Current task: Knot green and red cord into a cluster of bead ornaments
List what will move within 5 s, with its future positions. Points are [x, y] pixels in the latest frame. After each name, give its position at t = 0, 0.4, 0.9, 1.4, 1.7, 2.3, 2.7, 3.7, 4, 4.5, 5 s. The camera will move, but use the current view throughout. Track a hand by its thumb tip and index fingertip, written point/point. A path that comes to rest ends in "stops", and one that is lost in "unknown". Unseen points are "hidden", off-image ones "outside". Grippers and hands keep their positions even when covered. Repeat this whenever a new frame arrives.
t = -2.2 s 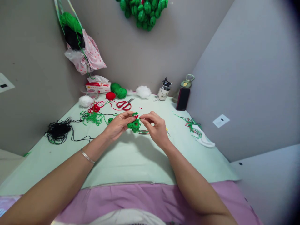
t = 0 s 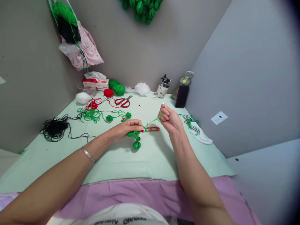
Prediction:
green crocheted leaf cluster with red ornament: [136, 137] [135, 130] [133, 127] [131, 123] [131, 123] [132, 126] [132, 126] [134, 135] [131, 136] [131, 137] [130, 133]
left hand: [145, 129]/[141, 132] [142, 122]/[142, 125] [139, 118]/[137, 121] [137, 116]/[137, 116] [137, 117]/[137, 116] [139, 119]/[138, 119] [139, 119]/[136, 119] [141, 127]/[137, 130] [141, 125]/[137, 130] [143, 129]/[137, 134] [139, 126]/[138, 128]
right hand: [161, 102]/[164, 107] [164, 101]/[165, 101] [166, 101]/[165, 100] [142, 118]/[141, 120] [143, 119]/[141, 122] [141, 119]/[141, 121] [142, 119]/[137, 116] [142, 118]/[142, 120] [139, 118]/[139, 121] [146, 112]/[149, 115] [156, 108]/[157, 109]

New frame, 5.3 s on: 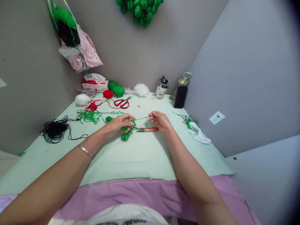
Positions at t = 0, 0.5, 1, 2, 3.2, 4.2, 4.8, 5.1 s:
red thread snips: [149, 129] [145, 130] [143, 117] [138, 121] [141, 127] [142, 133] stops
small red ornament with green yarn tail: hidden hidden hidden hidden hidden [128, 125] [138, 131] [135, 132]
left hand: [135, 124]/[137, 121] [132, 120]/[133, 117] [132, 120]/[134, 112] [136, 122]/[138, 112] [135, 120]/[138, 113] [125, 109]/[127, 108] [138, 118]/[135, 122] [139, 121]/[136, 124]
right hand: [150, 112]/[153, 113] [150, 134]/[148, 131] [144, 120]/[142, 123] [138, 119]/[137, 125] [139, 122]/[136, 122] [137, 136]/[136, 137] [140, 119]/[140, 119] [137, 120]/[137, 121]

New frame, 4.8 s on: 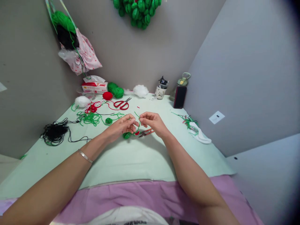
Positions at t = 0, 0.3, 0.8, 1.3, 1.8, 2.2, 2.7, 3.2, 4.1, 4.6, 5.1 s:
small red ornament with green yarn tail: [137, 133] [135, 133] [134, 128] [133, 128] hidden hidden hidden hidden hidden hidden hidden
left hand: [137, 119]/[135, 123] [138, 123]/[136, 126] [136, 120]/[140, 127] [135, 118]/[135, 125] [134, 118]/[136, 117] [134, 120]/[139, 115] [134, 120]/[139, 114] stops
right hand: [139, 120]/[140, 120] [137, 121]/[137, 122] [139, 118]/[140, 119] [136, 122]/[132, 121] [138, 117]/[136, 118] [136, 119]/[133, 121] stops

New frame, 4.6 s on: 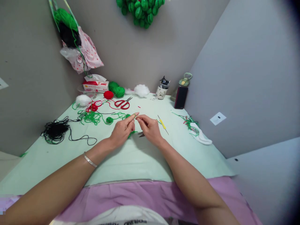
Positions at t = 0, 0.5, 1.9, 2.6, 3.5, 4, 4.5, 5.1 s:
left hand: [134, 121]/[138, 114] [134, 121]/[138, 114] [134, 122]/[139, 114] [135, 122]/[139, 114] [134, 123]/[140, 115] [133, 123]/[139, 117] [131, 124]/[138, 119] [133, 118]/[133, 118]

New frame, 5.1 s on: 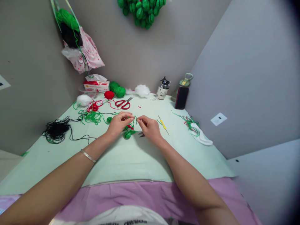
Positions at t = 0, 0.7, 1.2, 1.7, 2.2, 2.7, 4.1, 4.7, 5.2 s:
green crocheted leaf cluster with red ornament: [128, 133] [128, 133] [128, 133] [128, 133] [128, 133] [128, 133] [128, 134] [136, 126] [137, 124]
small red ornament with green yarn tail: [130, 126] [130, 126] [137, 122] [136, 122] [137, 125] [137, 128] [148, 126] [145, 130] [146, 130]
left hand: [134, 118]/[133, 118] [135, 119]/[135, 119] [134, 119]/[131, 121] [133, 118]/[129, 119] [139, 121]/[140, 116] [141, 125]/[140, 121] [133, 132]/[131, 131] [137, 122]/[138, 123] [135, 117]/[139, 120]
right hand: [139, 121]/[137, 123] [137, 122]/[136, 123] [141, 120]/[139, 121] [140, 120]/[138, 121] [141, 116]/[141, 118] [150, 109]/[150, 111] [152, 107]/[153, 112] [141, 116]/[138, 118] [143, 114]/[142, 118]

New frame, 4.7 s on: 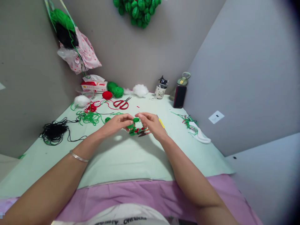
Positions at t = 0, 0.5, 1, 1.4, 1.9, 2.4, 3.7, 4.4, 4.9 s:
green crocheted leaf cluster with red ornament: [134, 126] [134, 124] [130, 118] [129, 116] [135, 121] [133, 122] [133, 122] [135, 124] [134, 128]
small red ornament with green yarn tail: [143, 129] [144, 130] [142, 130] [140, 131] [146, 126] [143, 126] [139, 129] [144, 126] [138, 124]
left hand: [135, 122]/[135, 123] [133, 117]/[137, 120] [125, 106]/[128, 113] [121, 103]/[123, 112] [134, 123]/[136, 123] [133, 118]/[137, 117] [133, 119]/[132, 120] [136, 122]/[135, 121] [132, 117]/[131, 119]
right hand: [139, 115]/[136, 118] [140, 114]/[140, 118] [134, 121]/[132, 122] [136, 119]/[138, 119] [143, 114]/[143, 114] [147, 111]/[142, 108] [139, 119]/[139, 121] [141, 113]/[138, 119] [137, 117]/[134, 124]

